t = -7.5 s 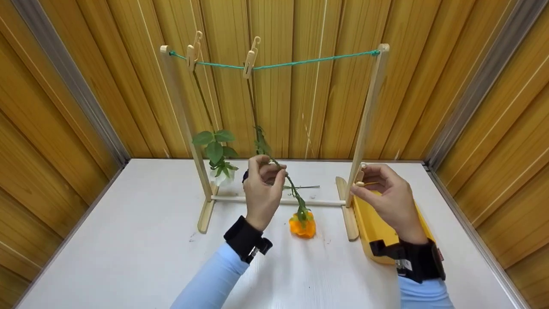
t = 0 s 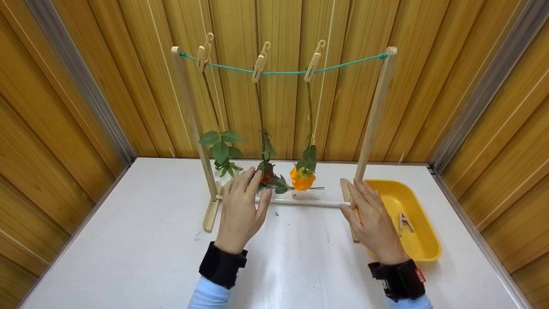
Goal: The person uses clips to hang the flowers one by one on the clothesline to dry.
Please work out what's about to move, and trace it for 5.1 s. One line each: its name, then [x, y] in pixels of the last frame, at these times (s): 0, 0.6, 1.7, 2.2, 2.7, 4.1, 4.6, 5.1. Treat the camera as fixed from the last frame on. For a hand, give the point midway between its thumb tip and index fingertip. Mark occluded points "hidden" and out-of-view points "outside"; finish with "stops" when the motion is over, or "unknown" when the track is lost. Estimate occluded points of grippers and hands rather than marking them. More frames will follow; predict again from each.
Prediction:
beige hooked clip: [404, 223] [404, 223] [404, 223] [404, 223] [399, 220] [402, 222] [397, 219] [356, 213]
left hand: [271, 183] [281, 205] [308, 218] [327, 221] [344, 229] [350, 235] [341, 232] [330, 224]
right hand: [349, 197] [356, 209] [389, 209] [401, 212] [405, 223] [400, 236] [402, 223] [366, 217]

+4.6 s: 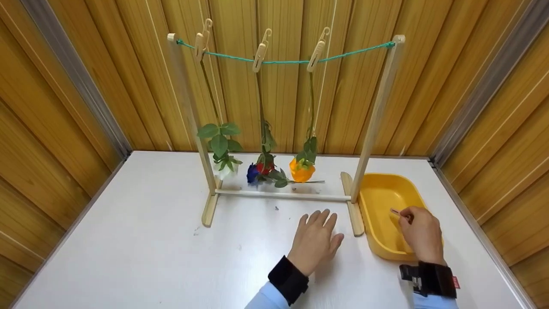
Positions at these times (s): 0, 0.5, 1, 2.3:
beige hooked clip: [401, 214] [361, 208] [336, 212] [334, 212]
left hand: [342, 226] [332, 219] [328, 216] [335, 223]
right hand: [404, 218] [369, 211] [345, 212] [335, 209]

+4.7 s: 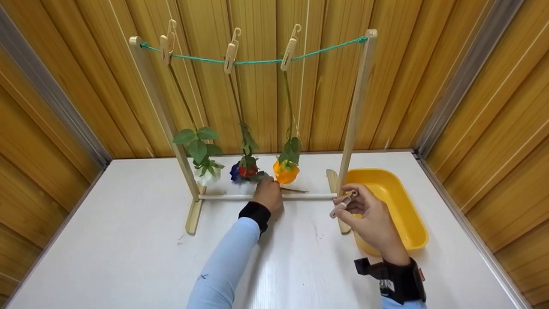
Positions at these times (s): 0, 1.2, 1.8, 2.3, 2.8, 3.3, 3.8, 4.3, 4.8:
blue rose: [267, 181] [269, 183] [268, 193] [269, 197] [277, 208] [283, 215] [281, 219] stops
left hand: [282, 195] [280, 192] [281, 202] [287, 211] [284, 210] [281, 210] [276, 216] [279, 226] [273, 224]

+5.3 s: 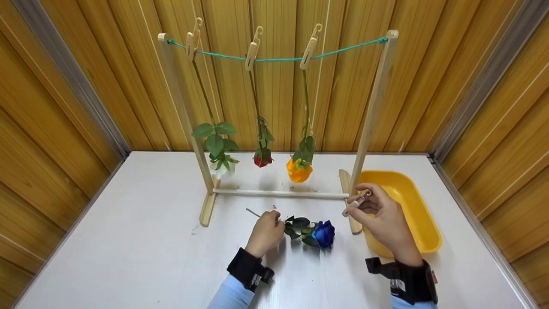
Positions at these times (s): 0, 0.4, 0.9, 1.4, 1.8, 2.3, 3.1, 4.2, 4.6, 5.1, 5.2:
blue rose: [293, 227] [293, 228] [292, 229] [293, 232] [291, 234] [292, 236] [295, 225] [322, 219] [326, 206] [330, 185] [330, 183]
beige hooked clip: [357, 203] [357, 203] [355, 203] [355, 202] [356, 202] [357, 203] [357, 202] [357, 202] [363, 198] [380, 157] [381, 149]
left hand: [286, 225] [281, 224] [274, 232] [288, 235] [284, 238] [283, 236] [286, 214] [327, 205] [337, 194] [349, 171] [352, 163]
right hand: [355, 203] [355, 202] [354, 203] [353, 203] [353, 203] [353, 203] [355, 202] [359, 201] [365, 198] [379, 160] [381, 151]

